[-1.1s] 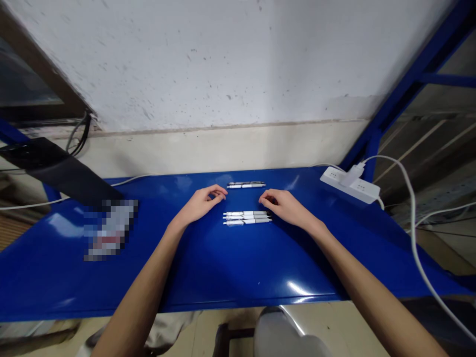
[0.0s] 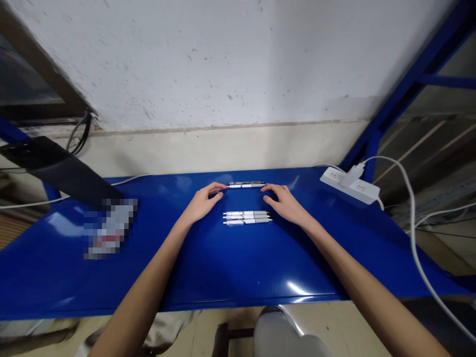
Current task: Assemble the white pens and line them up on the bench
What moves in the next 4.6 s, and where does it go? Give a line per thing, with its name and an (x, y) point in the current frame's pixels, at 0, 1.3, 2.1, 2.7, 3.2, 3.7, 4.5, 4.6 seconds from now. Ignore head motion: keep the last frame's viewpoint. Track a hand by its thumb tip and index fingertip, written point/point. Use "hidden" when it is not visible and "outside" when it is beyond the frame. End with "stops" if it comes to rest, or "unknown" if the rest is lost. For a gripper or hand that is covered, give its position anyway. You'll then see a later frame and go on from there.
left hand: (224, 193)/(228, 189) (237, 194)/(234, 189) (239, 194)/(241, 194) (236, 193)/(234, 203) (235, 192)/(238, 201) stops
right hand: (265, 197)/(261, 193) (269, 182)/(267, 182) (259, 191)/(255, 193) (260, 190)/(258, 195) (260, 191)/(255, 191) (257, 195)/(253, 195) stops

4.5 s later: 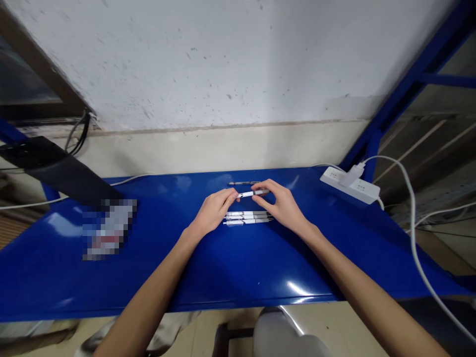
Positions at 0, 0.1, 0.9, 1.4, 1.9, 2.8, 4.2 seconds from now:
grey pen grip tip: (260, 192) (260, 192) (263, 190) (266, 187) (271, 179) (273, 179) (281, 190)
thin ink refill: hidden hidden hidden hidden (256, 184) (258, 183) (266, 179)
right hand: (255, 196)/(252, 192) (256, 194)/(253, 193) (261, 193)/(259, 192) (263, 190)/(265, 191) (272, 178)/(271, 178) (277, 175)/(274, 177) (285, 167)/(284, 188)

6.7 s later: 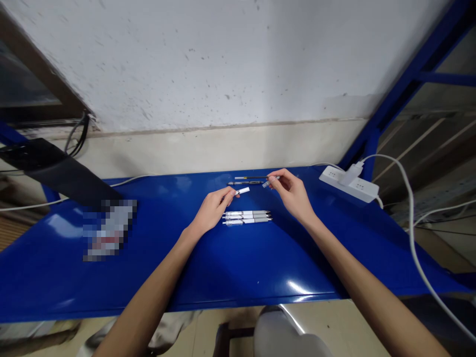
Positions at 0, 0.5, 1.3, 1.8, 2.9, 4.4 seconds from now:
grey pen grip tip: (269, 182) (268, 185) (276, 190) (281, 194) (272, 188) (270, 182)
right hand: (269, 177)/(268, 179) (270, 176)/(269, 182) (279, 169)/(276, 187) (283, 167)/(279, 192) (272, 174)/(272, 185) (269, 180)/(268, 178)

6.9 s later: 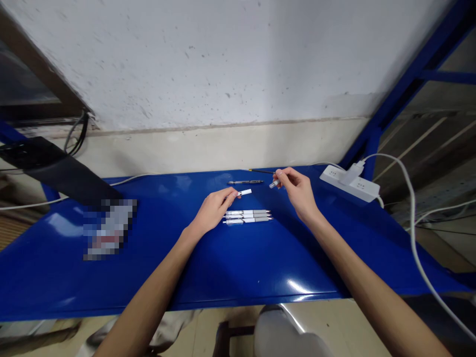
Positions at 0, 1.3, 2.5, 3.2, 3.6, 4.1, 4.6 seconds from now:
white pen barrel: (242, 192) (234, 185) (236, 191) stops
grey pen grip tip: (274, 183) (280, 191) (267, 194) (265, 200) (269, 196) (275, 179) (267, 185)
thin ink refill: (263, 172) (258, 177) (256, 186) stops
left hand: (236, 193)/(240, 201) (229, 186)/(234, 189) (237, 192)/(242, 189) (238, 193)/(242, 189) (237, 192)/(242, 189) (234, 190)/(238, 186) (237, 192)/(242, 188)
right hand: (276, 171)/(275, 180) (276, 170)/(277, 188) (263, 186)/(264, 187) (262, 187)/(263, 197) (272, 176)/(262, 188) (276, 179)/(274, 175) (266, 185)/(264, 183)

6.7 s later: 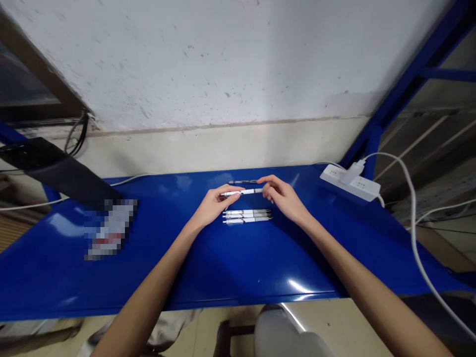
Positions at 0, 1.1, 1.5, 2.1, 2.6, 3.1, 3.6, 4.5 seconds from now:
white pen barrel: (242, 192) (244, 193) (244, 193) (239, 191) (234, 204) (248, 199) (295, 178) (294, 179)
grey pen grip tip: (260, 190) (260, 192) (259, 191) (254, 199) (229, 225) (235, 218) (282, 193) (279, 192)
left hand: (240, 194)/(245, 191) (241, 196)/(247, 193) (242, 196)/(247, 193) (234, 188)/(239, 188) (239, 189)/(247, 202) (246, 199)/(250, 214) (226, 181)/(231, 190) (227, 182)/(232, 191)
right hand: (264, 187)/(257, 185) (262, 184)/(257, 187) (263, 186)/(256, 187) (256, 193)/(247, 194) (254, 190)/(248, 183) (258, 183)/(251, 186) (313, 154)/(305, 169) (316, 155)/(309, 166)

